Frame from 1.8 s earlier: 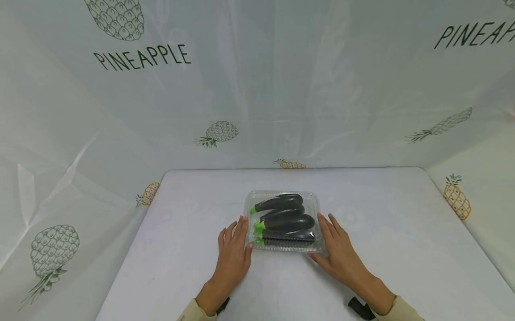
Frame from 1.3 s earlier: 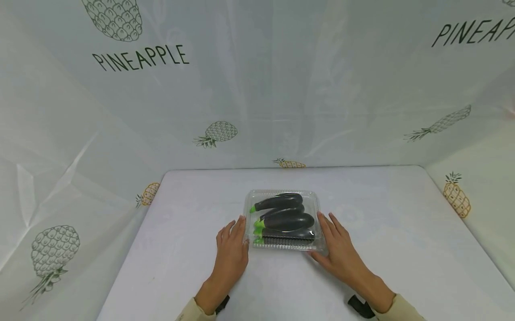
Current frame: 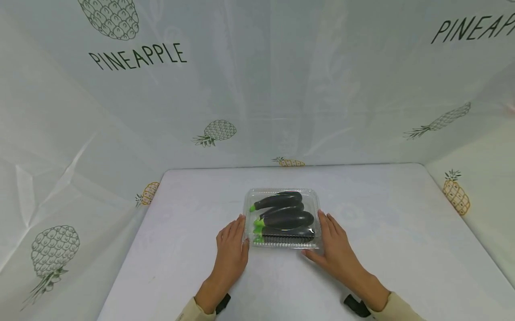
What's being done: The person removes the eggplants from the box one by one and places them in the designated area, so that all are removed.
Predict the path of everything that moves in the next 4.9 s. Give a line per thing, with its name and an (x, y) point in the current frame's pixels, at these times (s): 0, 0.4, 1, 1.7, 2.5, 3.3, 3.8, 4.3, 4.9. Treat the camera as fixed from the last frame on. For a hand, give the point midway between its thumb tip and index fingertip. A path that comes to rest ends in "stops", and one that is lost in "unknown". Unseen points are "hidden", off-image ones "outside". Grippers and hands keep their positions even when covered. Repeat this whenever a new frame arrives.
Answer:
dark purple eggplant: (286, 234) (286, 233) (286, 233) (286, 233) (285, 234) (286, 236) (285, 236) (288, 243) (289, 249)
dark purple eggplant: (286, 219) (286, 220) (286, 219) (286, 219) (285, 221) (284, 222) (285, 221) (285, 227) (286, 233)
dark purple eggplant: (277, 200) (276, 200) (276, 200) (276, 199) (275, 200) (275, 201) (275, 202) (276, 206) (276, 212)
right hand: (314, 235) (311, 234) (312, 233) (317, 232) (324, 229) (322, 207) (324, 195) (324, 186) (321, 189)

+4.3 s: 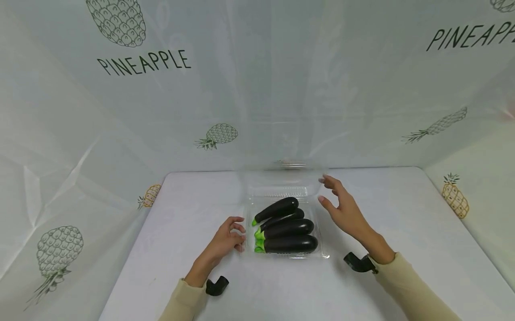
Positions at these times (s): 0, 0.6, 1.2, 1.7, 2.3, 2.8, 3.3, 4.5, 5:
clear plastic clamshell box: (284, 217) (284, 216) (285, 219) (285, 227) stops
dark purple eggplant: (288, 244) (290, 250) (291, 258) (291, 265) (290, 266) (292, 259) (292, 259) (329, 216) (346, 201)
dark purple eggplant: (286, 228) (287, 235) (288, 242) (288, 249) (287, 249) (287, 236) stops
dark purple eggplant: (277, 209) (277, 214) (278, 219) (277, 225) (277, 224) (278, 220) stops
left hand: (245, 232) (245, 238) (246, 244) (245, 251) (245, 253) (247, 246) stops
right hand: (324, 188) (321, 191) (319, 198) (319, 208) (317, 213) (307, 240) (309, 263) (350, 219) (366, 204)

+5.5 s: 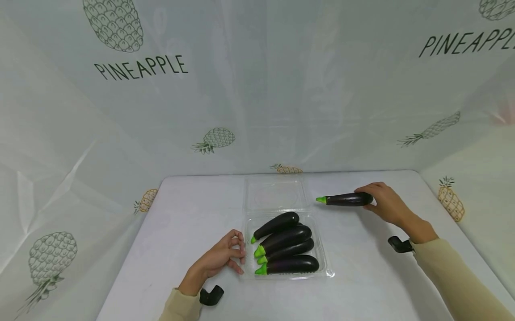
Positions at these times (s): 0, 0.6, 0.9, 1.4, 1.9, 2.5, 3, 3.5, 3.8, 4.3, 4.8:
dark purple eggplant: (285, 238) (285, 238) (285, 238) (285, 238) (285, 238) (285, 238) (284, 242) (286, 239) (297, 229) (333, 211) (352, 207)
right hand: (365, 202) (362, 200) (361, 201) (354, 205) (320, 223) (302, 240) (303, 243) (307, 239) (320, 229) (355, 214) (374, 212)

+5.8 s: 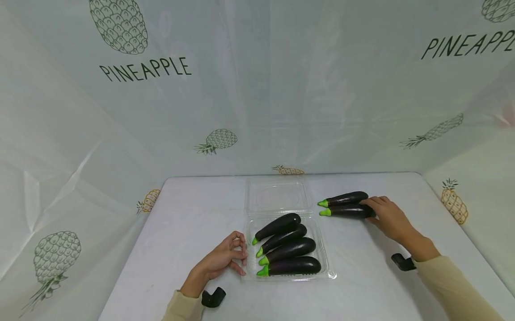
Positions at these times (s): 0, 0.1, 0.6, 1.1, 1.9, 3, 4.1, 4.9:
dark purple eggplant: (278, 226) (278, 226) (278, 226) (278, 226) (278, 226) (282, 226) (337, 217) (360, 221)
right hand: (370, 214) (369, 213) (367, 212) (336, 217) (292, 225) (294, 223) (356, 219) (379, 225)

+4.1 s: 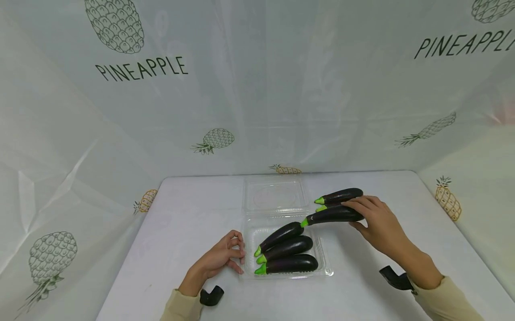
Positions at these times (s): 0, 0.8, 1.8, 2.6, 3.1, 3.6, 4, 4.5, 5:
dark purple eggplant: (334, 215) (356, 219) (350, 219) stops
dark purple eggplant: (289, 264) (289, 264) (289, 264) (289, 264) (289, 264) (288, 264) (287, 264) (291, 258) (315, 237)
right hand: (352, 218) (375, 223) (367, 224) (323, 243) (309, 264) (307, 267) (306, 267) (312, 258) (338, 239)

